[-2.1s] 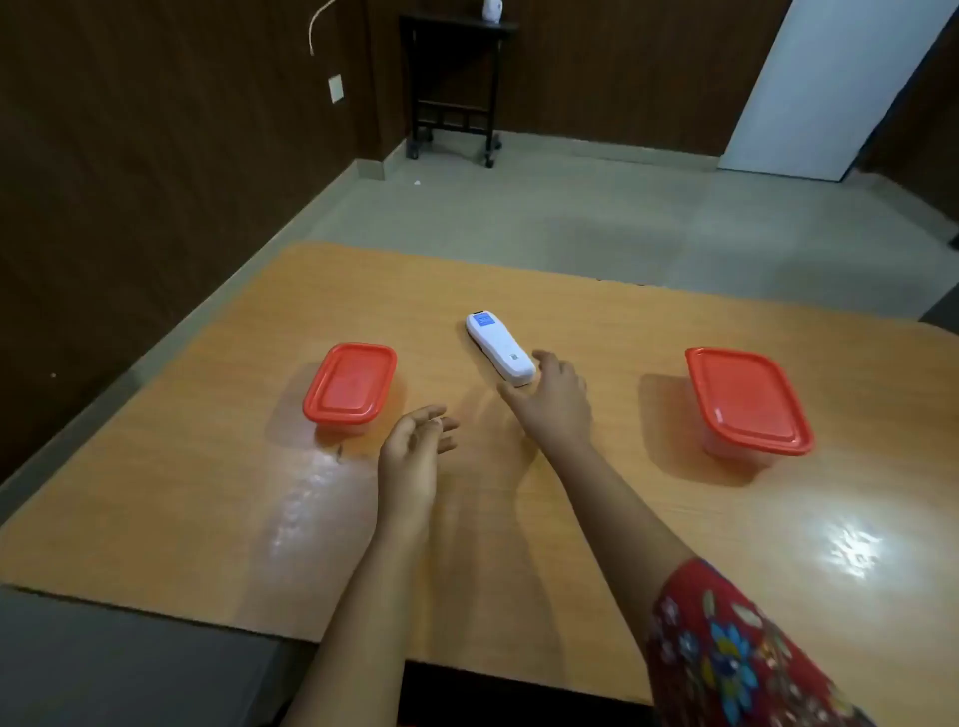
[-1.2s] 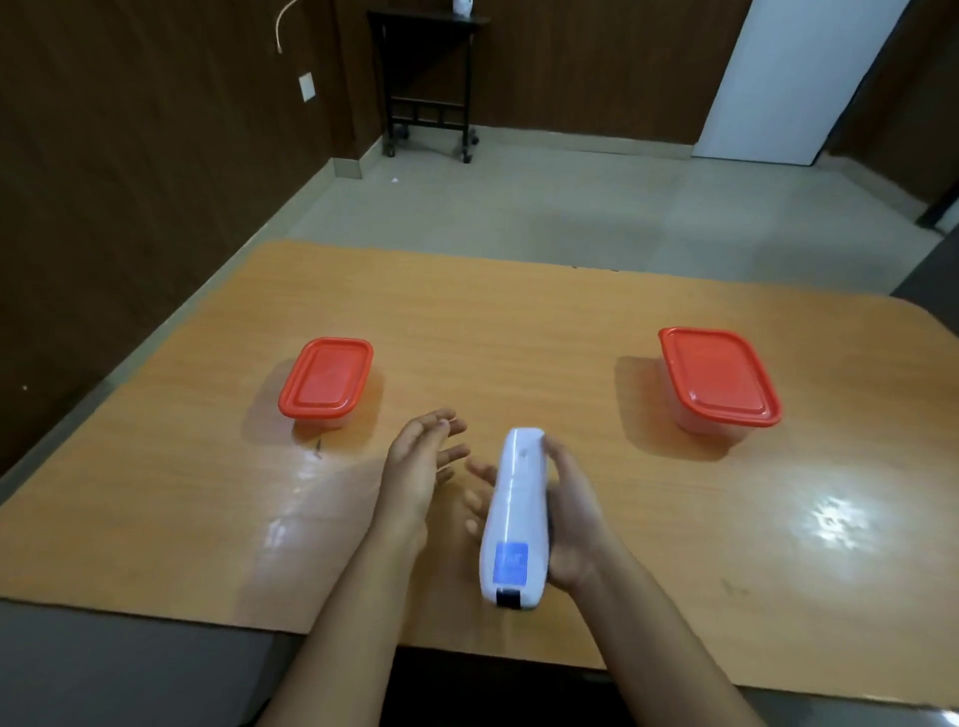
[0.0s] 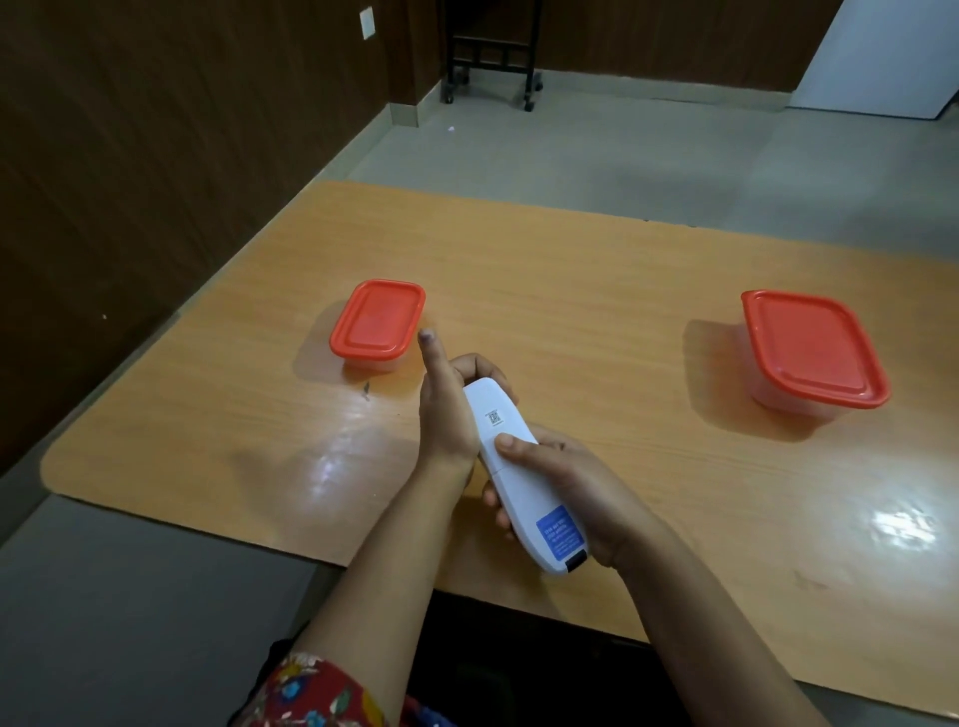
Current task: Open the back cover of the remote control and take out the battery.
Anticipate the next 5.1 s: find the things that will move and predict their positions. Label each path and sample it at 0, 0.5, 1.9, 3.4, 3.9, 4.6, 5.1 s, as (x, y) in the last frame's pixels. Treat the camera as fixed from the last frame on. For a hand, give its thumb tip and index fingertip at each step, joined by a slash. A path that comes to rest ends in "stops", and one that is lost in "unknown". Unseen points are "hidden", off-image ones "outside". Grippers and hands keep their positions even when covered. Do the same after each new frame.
white remote control: (524, 475) (528, 458) (490, 370) (509, 369) (505, 375) (478, 379) (483, 382)
white battery cover: (494, 418) (516, 392) (535, 389) (659, 368) stops
blue battery: hidden hidden hidden hidden hidden (543, 380) (616, 383)
left hand: (428, 328)/(501, 396) (442, 328)/(514, 374) (482, 360)/(468, 350) (498, 360)/(519, 355) (496, 370)/(517, 366) (456, 354)/(469, 346) (460, 355)/(473, 348)
right hand: (493, 437)/(485, 453) (528, 400)/(495, 418) (512, 409)/(543, 377) (509, 395)/(515, 395) (506, 403)/(512, 404) (524, 379)/(540, 376) (622, 387)/(630, 401)

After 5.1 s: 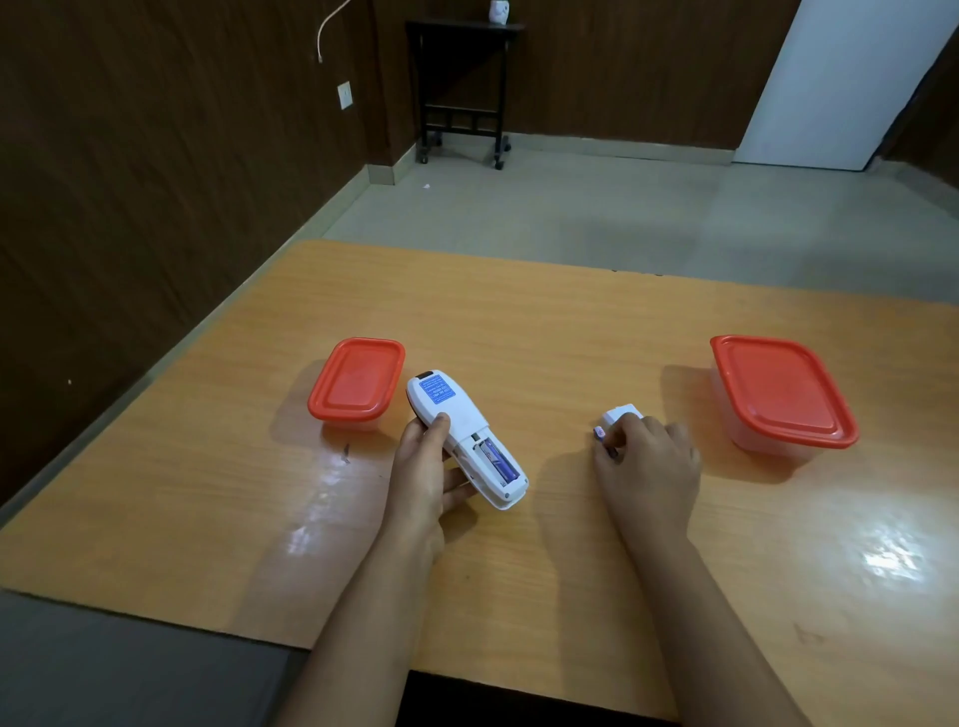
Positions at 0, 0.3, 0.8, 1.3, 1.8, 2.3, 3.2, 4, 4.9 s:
white remote control: (466, 439) (462, 437) (474, 428) (495, 424) (514, 500) (507, 494) (520, 462) (484, 471) (488, 468)
blue battery: (499, 460) (495, 458) (472, 463) (500, 427) (499, 444) (501, 451) (499, 433) (452, 444) (459, 459)
left hand: (442, 413)/(455, 405) (444, 417)/(450, 399) (463, 411)/(494, 405) (460, 399)/(500, 414) (470, 397)/(526, 424) (463, 398)/(526, 429) (460, 398)/(521, 423) (442, 425)/(483, 423) (436, 431)/(474, 421)
right hand: (605, 436)/(614, 451) (554, 430)/(553, 413) (492, 477)/(477, 449) (497, 443)/(501, 422) (479, 455)/(498, 407) (481, 452)/(489, 412) (479, 476)/(503, 404) (464, 482)/(472, 410) (479, 482)/(462, 423)

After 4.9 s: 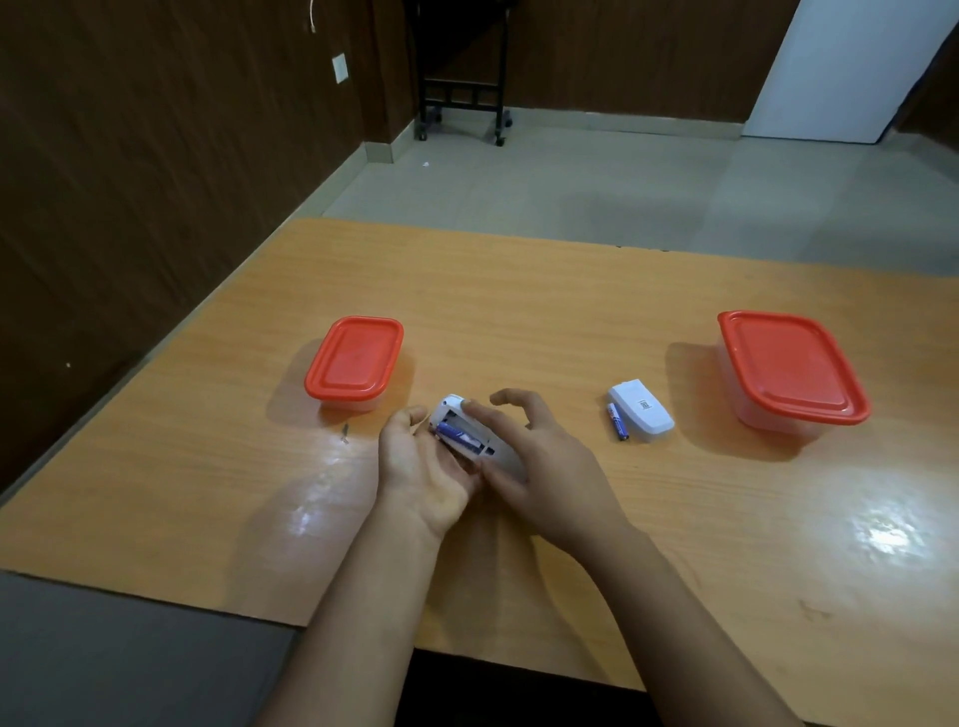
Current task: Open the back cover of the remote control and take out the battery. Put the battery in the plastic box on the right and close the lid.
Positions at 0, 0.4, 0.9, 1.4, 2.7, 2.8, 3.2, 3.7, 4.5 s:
white remote control: (489, 447) (515, 438) (480, 421) (521, 419) (503, 400) stops
blue battery: (458, 438) (506, 434) (599, 421) (616, 425) stops
large clear plastic box: (781, 396) (781, 396) (781, 396) (781, 396) (781, 396) (789, 394) (767, 409) (712, 508) (736, 563)
large red lid: (791, 366) (791, 366) (791, 366) (791, 366) (791, 366) (800, 367) (779, 381) (720, 485) (750, 537)
left hand: (435, 409)/(475, 399) (463, 395)/(508, 410) (421, 391)/(442, 391) (467, 411)/(478, 403) (585, 419)/(615, 417) (584, 418)/(614, 417) (591, 424)/(622, 426) (663, 536)/(640, 437) (710, 619)/(650, 461)
right hand: (480, 461)/(461, 401) (485, 437)/(477, 421) (592, 420)/(603, 420) (539, 398)/(540, 409) (744, 425)/(767, 394) (750, 421)/(775, 411) (709, 424)/(794, 352) (731, 579)/(709, 430) (659, 606)/(675, 518)

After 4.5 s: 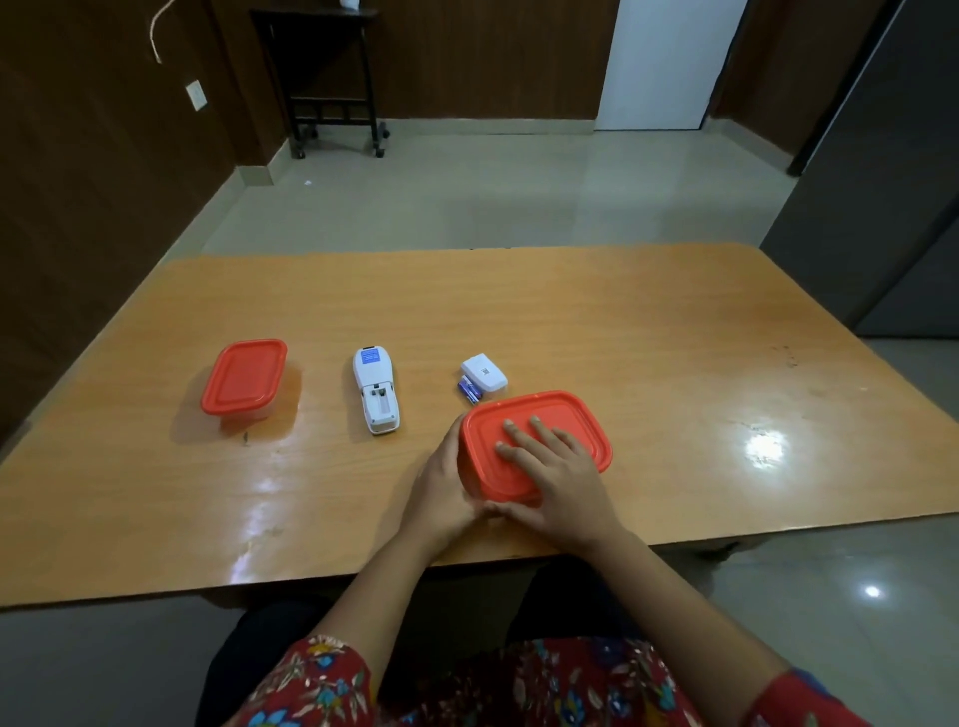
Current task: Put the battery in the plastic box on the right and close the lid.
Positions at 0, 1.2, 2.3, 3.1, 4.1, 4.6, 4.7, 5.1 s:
blue battery: (472, 388) (472, 388) (457, 394) (518, 454) hidden hidden hidden hidden
blue battery: (468, 393) (468, 393) (453, 399) (509, 461) (480, 481) (476, 481) (478, 480) hidden
large clear plastic box: (532, 462) (519, 450) (507, 451) (512, 446) (512, 454) (516, 455) (518, 456) (510, 459)
large red lid: (536, 442) (631, 409) (622, 413) (622, 413) (550, 416) (516, 432) (520, 430) (509, 441)
left hand: (521, 501)/(476, 408) (514, 514)/(440, 415) (514, 502)/(446, 411) (515, 499)/(446, 412) (523, 501)/(452, 414) (522, 498)/(454, 411) (517, 502)/(452, 412) (513, 511)/(462, 413)
right hand: (489, 503)/(500, 444) (661, 404)/(672, 408) (454, 394)/(467, 382) (520, 448)/(529, 446) (524, 443)/(520, 416) (547, 404)/(544, 377) (568, 398)/(562, 371) (562, 418)/(561, 382)

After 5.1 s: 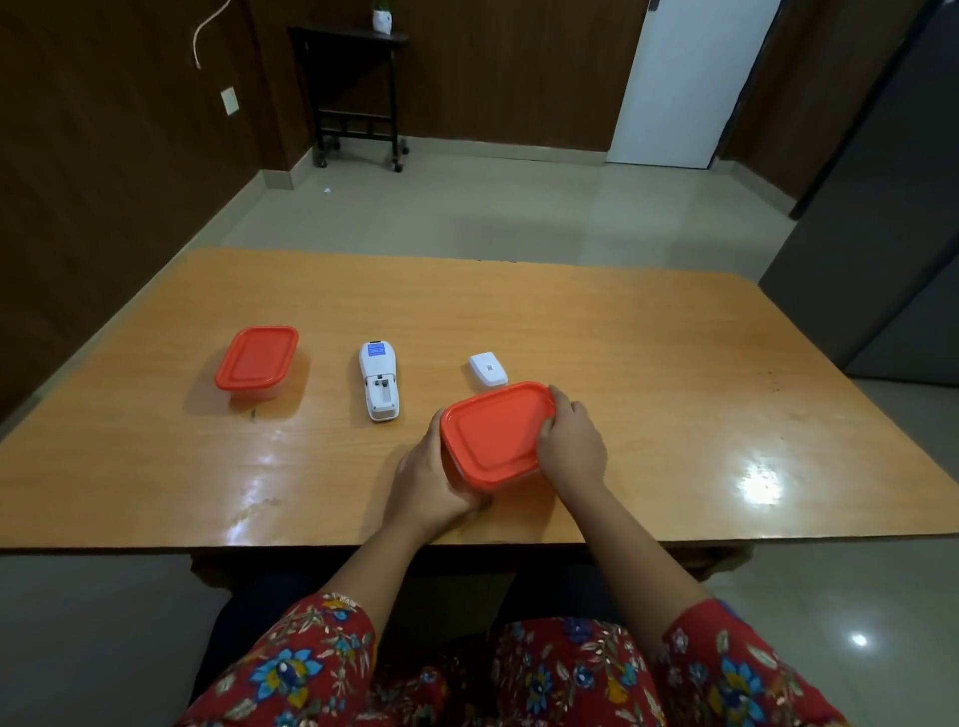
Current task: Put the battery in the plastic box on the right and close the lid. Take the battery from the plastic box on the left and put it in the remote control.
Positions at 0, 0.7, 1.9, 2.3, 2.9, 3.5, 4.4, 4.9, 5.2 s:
large clear plastic box: (501, 451) (503, 456) (505, 459) (518, 455) (689, 388) (726, 302) (721, 289) stops
large red lid: (501, 433) (503, 438) (506, 439) (521, 440) (693, 373) (731, 286) (724, 274) stops
left hand: (499, 498)/(458, 404) (445, 396)/(442, 419) (450, 395)/(447, 419) (454, 407)/(471, 422) (617, 351)/(617, 350) (647, 321)/(643, 309) (646, 323)/(642, 312) (616, 357)/(628, 355) (531, 418)/(545, 408)
right hand: (551, 417)/(553, 385) (555, 422)/(563, 411) (549, 389)/(556, 426) (582, 404)/(566, 422) (703, 390)/(726, 392) (755, 292)/(768, 303) (718, 313)/(734, 315) (639, 411)/(633, 400) (577, 445)/(573, 432)

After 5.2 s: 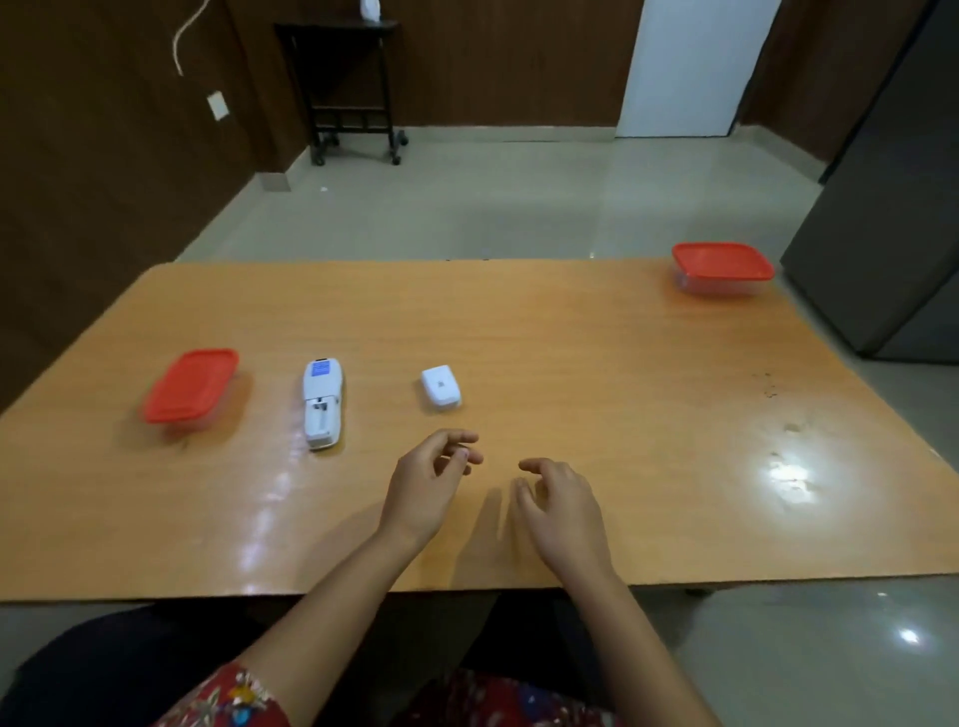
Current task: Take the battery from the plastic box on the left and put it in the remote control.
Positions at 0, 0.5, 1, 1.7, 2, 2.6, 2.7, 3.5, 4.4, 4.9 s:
small clear plastic box: (196, 403) (196, 403) (196, 403) (253, 480) (251, 508) (282, 513) (284, 514) (324, 498) (301, 497) (200, 464)
small red lid: (192, 385) (192, 385) (192, 385) (250, 464) (247, 492) (280, 497) (281, 499) (323, 476) (301, 469) (337, 476)
left hand: (465, 447)/(479, 437) (262, 473)/(264, 444) (222, 423)/(133, 381) (250, 503)/(199, 464) (240, 555)/(166, 482) (185, 533)/(199, 499) (197, 516)/(206, 482) (294, 524)/(275, 458) (280, 538)/(262, 464) (181, 524)/(117, 466)
right hand: (520, 475)/(521, 458) (365, 495)/(398, 443) (364, 489)/(393, 453) (366, 487)/(396, 449) (346, 482)/(352, 443) (275, 516)/(296, 463) (287, 512)/(300, 470) (291, 478)/(300, 443) (259, 481)/(253, 466) (361, 425)/(338, 447)

